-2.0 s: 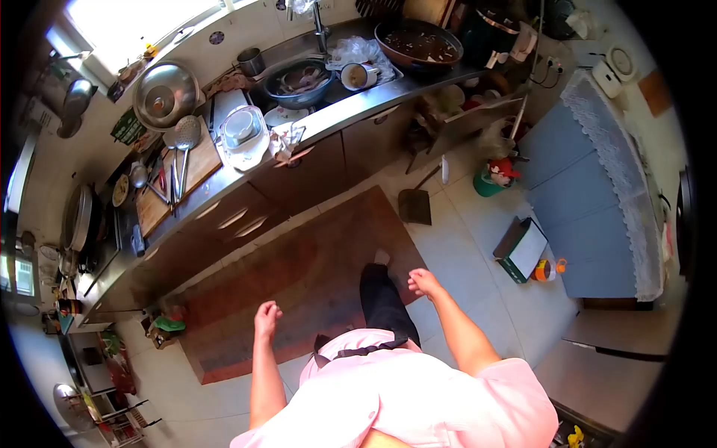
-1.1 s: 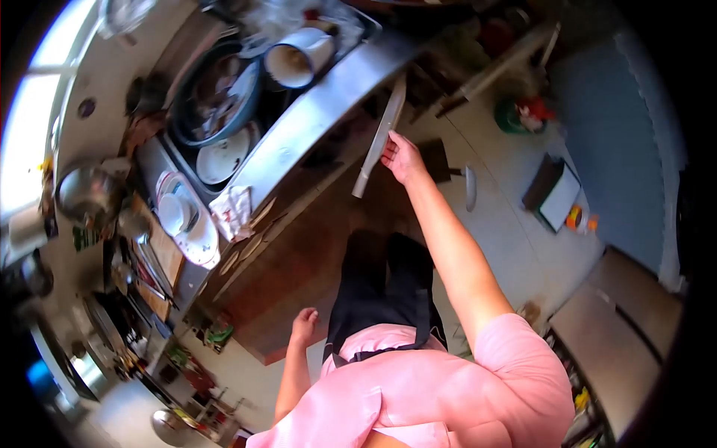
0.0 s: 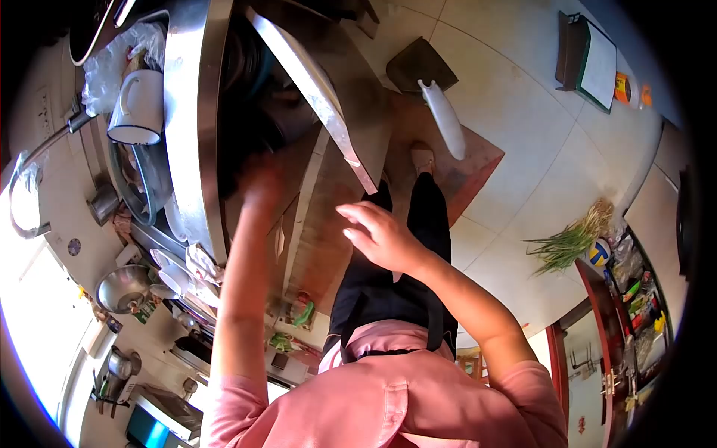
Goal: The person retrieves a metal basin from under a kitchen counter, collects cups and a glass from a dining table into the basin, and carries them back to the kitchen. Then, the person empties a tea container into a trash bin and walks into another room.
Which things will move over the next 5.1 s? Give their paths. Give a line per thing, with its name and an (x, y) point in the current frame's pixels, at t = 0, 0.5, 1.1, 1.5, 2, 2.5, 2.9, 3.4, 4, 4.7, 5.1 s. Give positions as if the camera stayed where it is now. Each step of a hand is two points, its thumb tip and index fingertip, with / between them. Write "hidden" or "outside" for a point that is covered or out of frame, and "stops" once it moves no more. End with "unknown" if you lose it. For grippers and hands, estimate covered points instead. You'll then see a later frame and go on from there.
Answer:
large steel basin: hidden (234, 183) (266, 184) (271, 187) (274, 179) (367, 231) (457, 325) (426, 426) (449, 438) (504, 439) (513, 438)
brown cabinet door: (274, 207) (306, 236) (296, 243) (296, 248) (297, 256) (291, 249) (276, 220) (266, 208) stops
left hand: (278, 169)/(268, 157) (368, 264)/(359, 250) (350, 267)/(345, 253) (355, 267)/(349, 259) (361, 271)/(353, 275) (361, 285)/(356, 288) (308, 217)/(303, 212) (422, 344)/(436, 350) (491, 411)/(493, 403) (551, 408)/(548, 406) (540, 412)/(550, 407)
right hand: (350, 231)/(346, 211) (338, 193)/(336, 172) (275, 187)/(282, 192) (279, 184)/(286, 181) (318, 176)/(325, 179) (427, 251)/(431, 260) (474, 335)/(474, 331) (440, 411)/(441, 405) (435, 431)/(436, 427) (482, 439)/(482, 436) (504, 429)/(504, 426)

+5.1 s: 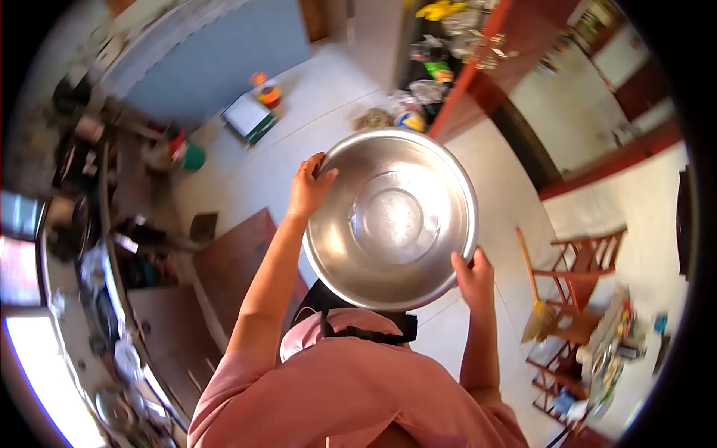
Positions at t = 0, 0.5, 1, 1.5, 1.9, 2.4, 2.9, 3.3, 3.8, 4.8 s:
large steel basin: (390, 220) (204, 306) (141, 346) (118, 294) (108, 288) (95, 295) (97, 287) (98, 291) (99, 292) (89, 307)
white patterned cloth: (126, 330) (126, 330) (126, 330) (127, 331) (135, 321) (106, 322) (124, 381) (127, 381) stops
brown rag: (112, 365) (112, 365) (112, 365) (112, 365) (112, 365) (112, 365) (112, 365) (111, 360) (118, 365) (95, 303)
left hand: (337, 171)/(321, 155) (176, 314)/(172, 311) (129, 366)/(130, 363) (125, 335)/(126, 337) (127, 328)/(124, 326) (91, 326)/(94, 324) (114, 380)/(112, 380) (106, 362)/(103, 364) (108, 367)/(110, 368) (94, 309)/(92, 303)
right hand: (458, 256)/(461, 257) (213, 274)/(211, 267) (140, 313)/(146, 306) (109, 265)/(113, 262) (99, 261)/(101, 256) (85, 274)/(88, 270) (84, 270)/(88, 264) (81, 275)/(84, 270) (83, 275)/(86, 270) (80, 290)/(81, 286)

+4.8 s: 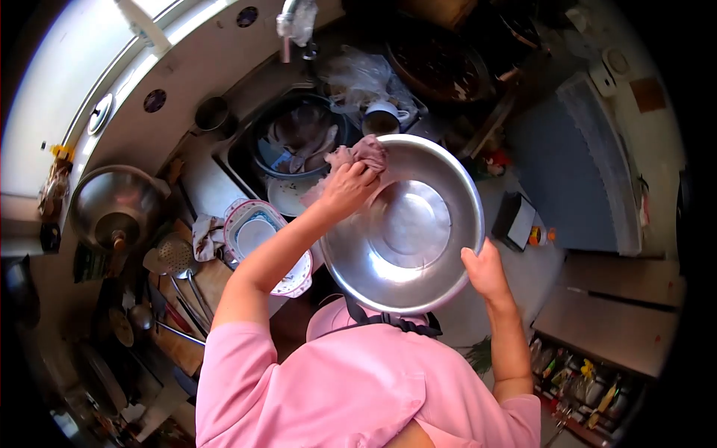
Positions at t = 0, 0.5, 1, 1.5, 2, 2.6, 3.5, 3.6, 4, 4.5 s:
large steel basin: (401, 224) (412, 221) (443, 224) (486, 310) (493, 419) (502, 438) outside outside outside outside
brown rag: (356, 159) (334, 214) (190, 190) (195, 200) (195, 200) hidden hidden hidden hidden hidden
left hand: (366, 188)/(376, 179) (337, 208)/(352, 202) (188, 170)/(183, 161) (411, 304)/(407, 305) (456, 425)/(474, 420) (481, 442)/(484, 441) (490, 414)/(486, 410) (490, 411)/(489, 407) (482, 416)/(488, 407) (548, 408)/(550, 403)
right hand: (470, 250)/(467, 238) (473, 253)/(471, 241) (490, 274)/(491, 260) (487, 370)/(491, 363) (463, 447)/(468, 443) outside outside outside outside outside

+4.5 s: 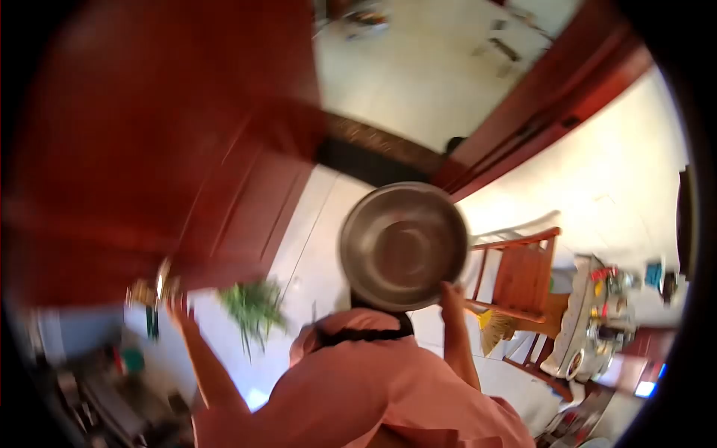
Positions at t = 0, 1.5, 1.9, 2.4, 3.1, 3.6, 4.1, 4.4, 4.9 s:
large steel basin: (403, 246) (462, 25) (495, 24) (526, 38) (548, 44) (553, 53) stops
left hand: (178, 296)/(175, 290) (393, 17)/(395, 23) (467, 13)/(464, 23) (508, 26)/(507, 30) (539, 34)/(538, 36) (549, 41)/(546, 43) stops
right hand: (444, 289)/(448, 283) (476, 38)/(478, 45) (504, 34)/(507, 40) (535, 46)/(535, 51) (568, 71)/(568, 73) (577, 93)/(578, 93) (575, 98)/(574, 99) stops

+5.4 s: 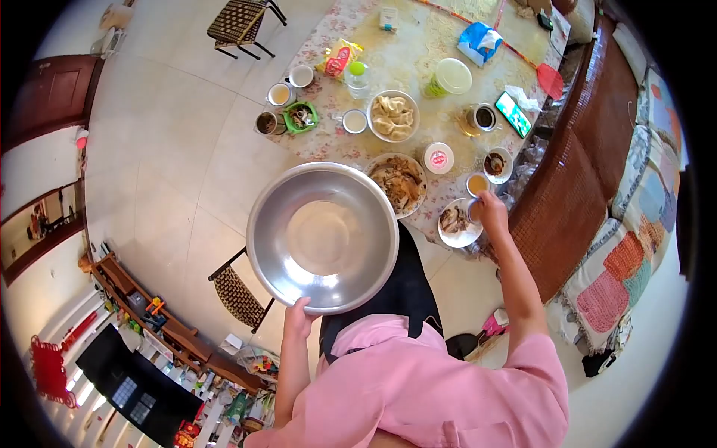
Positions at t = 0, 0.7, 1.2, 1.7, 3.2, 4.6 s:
large steel basin: (323, 237) (307, 233) (294, 233) (288, 235) (278, 223) (278, 221)
small white cup of tea: (476, 211) (326, 218) (310, 214) (301, 217) (295, 202) (300, 190)
small white cup of tea: (477, 185) (290, 206) (274, 204) (268, 207) (259, 199) (260, 194)
small white cup: (354, 121) (354, 121) (354, 121) (354, 121) (321, 104) (263, 231)
small white cup: (301, 76) (301, 76) (301, 76) (301, 76) (301, 76) (241, 219)
left hand: (306, 301)/(309, 292) (288, 291)/(292, 284) (275, 291)/(280, 285) (271, 292)/(276, 286) (269, 284)/(270, 275) (275, 281)/(280, 274)
right hand: (481, 200)/(481, 195) (312, 214)/(309, 212) (294, 212)/(288, 209) (285, 216)/(285, 213) (308, 98)/(310, 94) (266, 233)/(265, 228)

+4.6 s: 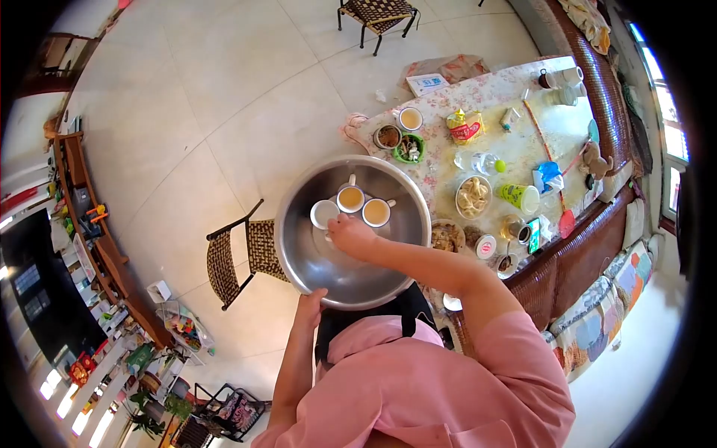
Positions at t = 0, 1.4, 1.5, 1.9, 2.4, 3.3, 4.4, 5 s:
large steel basin: (352, 232) (341, 226) (336, 231) (329, 238) (338, 249) (345, 336) (182, 367) (108, 298)
small white cup of tea: (376, 212) (358, 204) (351, 207) (343, 214) (361, 226) (365, 317) (172, 352) (101, 279)
small white cup of tea: (351, 198) (331, 194) (325, 199) (316, 207) (338, 214) (344, 315) (166, 359) (94, 286)
small white cup: (334, 235) (336, 223) (330, 227) (324, 235) (336, 244) (343, 337) (178, 367) (104, 298)
small white cup: (325, 214) (313, 210) (307, 214) (299, 226) (313, 233) (324, 336) (169, 374) (95, 303)
small white cup of tea: (410, 119) (412, 119) (408, 120) (425, 114) (369, 277) (365, 331) (190, 353) (119, 282)
left hand: (325, 289)/(326, 282) (322, 288)/(321, 279) (321, 293)/(319, 284) (314, 300)/(312, 291) (306, 306)/(309, 296) (320, 378)/(324, 368) (202, 395)/(204, 390) (123, 334)/(125, 331)
right hand: (341, 240)/(340, 234) (420, 121)/(424, 105) (414, 118)/(418, 108) (439, 111)/(438, 111) (383, 277)/(384, 273) (377, 339)/(378, 335) (276, 355)/(281, 347) (254, 279)/(252, 271)

